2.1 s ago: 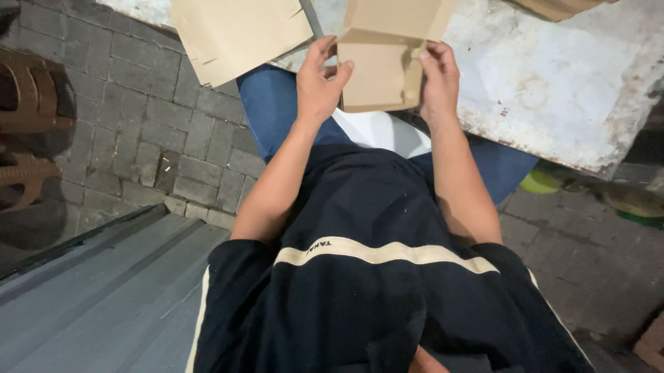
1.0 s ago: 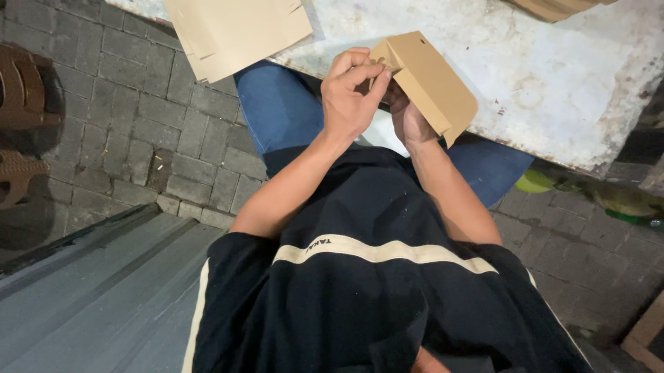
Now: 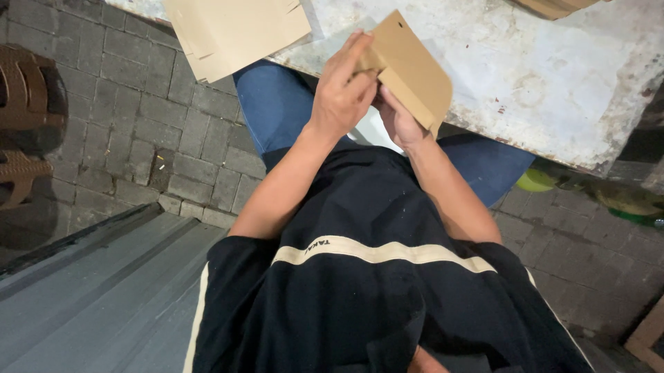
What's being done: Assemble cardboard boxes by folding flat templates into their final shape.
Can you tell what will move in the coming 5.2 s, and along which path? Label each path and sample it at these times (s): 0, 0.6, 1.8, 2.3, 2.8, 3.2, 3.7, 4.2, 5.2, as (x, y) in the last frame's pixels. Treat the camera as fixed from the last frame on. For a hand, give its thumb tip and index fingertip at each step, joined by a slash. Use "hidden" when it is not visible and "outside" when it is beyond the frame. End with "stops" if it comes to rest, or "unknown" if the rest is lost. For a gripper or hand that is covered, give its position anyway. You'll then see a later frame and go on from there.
brown cardboard box: (407, 73) (385, 65) (370, 55) (349, 63) (346, 62) (355, 63) (382, 76) (400, 88) (406, 78)
left hand: (376, 70)/(367, 78) (341, 58)/(339, 23) (387, 79)/(389, 78) (392, 80)/(390, 84) (392, 82)/(392, 85) (387, 84)/(393, 89) (344, 56)/(326, 46) (384, 80)/(389, 81) (390, 81)/(393, 80)
right hand: (384, 87)/(381, 69) (448, 63)/(417, 42) (410, 76)/(407, 72) (408, 80)/(406, 79) (400, 83)/(400, 80) (390, 84)/(405, 71) (444, 65)/(447, 60) (422, 77)/(411, 85) (401, 83)/(405, 77)

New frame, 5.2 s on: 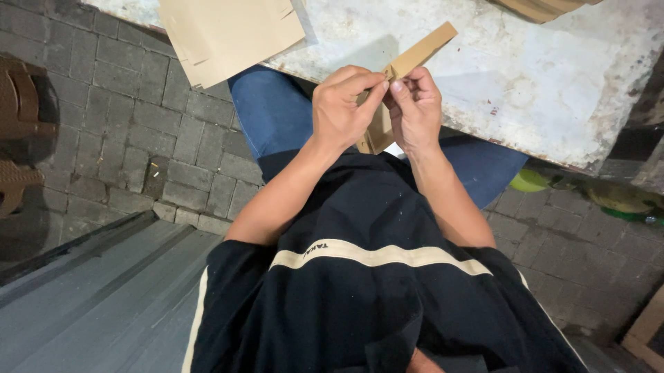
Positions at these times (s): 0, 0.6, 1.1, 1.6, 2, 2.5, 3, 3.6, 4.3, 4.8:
brown cardboard box: (399, 78) (409, 84) (396, 83) (355, 30) (392, 34) (382, 41) (379, 41) (383, 29) outside hidden
left hand: (384, 81)/(386, 80) (393, 95)/(394, 78) (393, 117)/(401, 100) (285, 38)/(278, 18) (337, 81)/(335, 62) (349, 84)/(341, 63) (364, 92)/(358, 77) (343, 62)/(347, 30) outside (271, 57)/(266, 26)
right hand: (395, 83)/(398, 77) (393, 92)/(398, 83) (380, 99)/(381, 96) (425, 72)/(435, 53) (385, 88)/(426, 47) (382, 96)/(389, 77) (383, 92)/(387, 77) (389, 98)/(404, 76) (406, 75)/(403, 71) (409, 67)/(404, 66)

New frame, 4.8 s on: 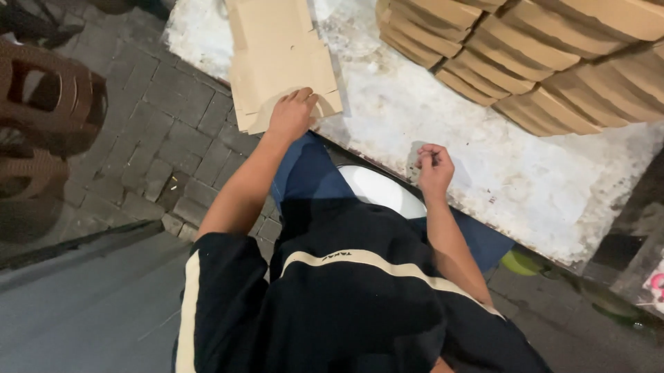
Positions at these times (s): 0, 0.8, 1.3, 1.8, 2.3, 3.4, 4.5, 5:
flat cardboard box template: (280, 52) (280, 52) (282, 70) (296, 81) (343, 110) (406, 139) (411, 139) (413, 139)
left hand: (313, 119)/(316, 95) (330, 113)/(337, 93) (329, 111)/(329, 105) (224, 89)/(219, 73) (372, 169)/(374, 156) (331, 109)/(335, 99) (336, 108)/(317, 101) (305, 106)/(335, 95)
right hand: (428, 150)/(424, 148) (429, 149)/(427, 148) (432, 148)/(429, 147) (430, 151)/(428, 148) (399, 153)/(386, 151) (481, 174)/(477, 172) stops

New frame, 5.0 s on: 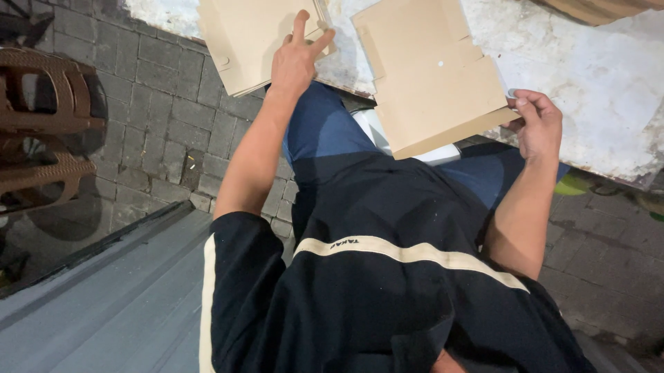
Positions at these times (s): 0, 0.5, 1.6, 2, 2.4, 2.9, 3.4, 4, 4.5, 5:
left hand: (295, 55)/(327, 33) (304, 53)/(300, 48) (300, 52)/(333, 34) (303, 50)/(336, 38) (300, 49)/(322, 37) (328, 52)/(307, 41) (288, 52)/(296, 37) (312, 55)/(342, 45) (306, 51)/(325, 44) (305, 58)/(313, 52)

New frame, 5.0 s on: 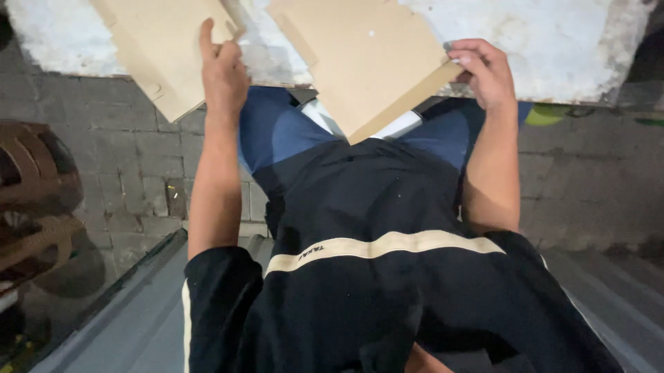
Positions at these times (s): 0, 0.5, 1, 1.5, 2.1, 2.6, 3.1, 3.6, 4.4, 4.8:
flat cardboard box template: (368, 47) (346, 51) (357, 64) (392, 78) (340, 58) (346, 34) (345, 42) (314, 63) (362, 53) (371, 52)
left hand: (231, 66)/(237, 58) (370, 147)/(353, 117) (394, 165)/(393, 135) (419, 162)/(419, 156) (372, 134)/(370, 140) (368, 122)/(365, 126) (385, 130)/(385, 131) (368, 119)/(365, 113) (324, 91)/(316, 78) (338, 108)/(338, 91)
right hand: (459, 57)/(454, 47) (430, 72)/(429, 58) (442, 118)/(442, 109) (437, 115)/(438, 94) (388, 99)/(388, 99) (382, 124)/(389, 98) (391, 122)/(393, 100) (376, 118)/(377, 108) (432, 90)/(436, 83) (422, 89)/(440, 71)

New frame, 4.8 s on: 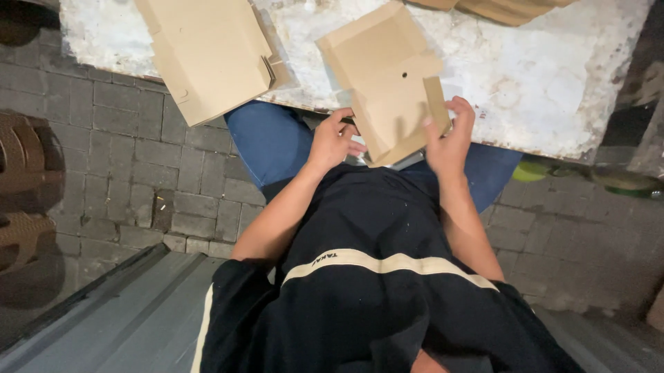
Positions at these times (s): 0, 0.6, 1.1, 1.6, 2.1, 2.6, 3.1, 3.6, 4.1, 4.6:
flat cardboard box template: (386, 83) (388, 86) (388, 89) (392, 93) (396, 98) (400, 98) (388, 86) (367, 86) (368, 82) (364, 92)
left hand: (351, 127)/(352, 114) (363, 138)/(359, 134) (355, 131)/(351, 119) (363, 142)/(357, 119) (374, 142)/(361, 125) (376, 140)/(371, 146) (354, 133)/(348, 131) (381, 99)/(369, 108) (390, 86)/(394, 88) (398, 110)/(400, 113)
right hand: (427, 120)/(444, 107) (378, 169)/(379, 156) (377, 153)/(381, 154) (396, 146)/(397, 151) (382, 148)/(380, 143) (378, 147)/(379, 134) (399, 139)/(400, 126) (401, 117)/(416, 102) (410, 125)/(406, 109) (411, 112)/(411, 117)

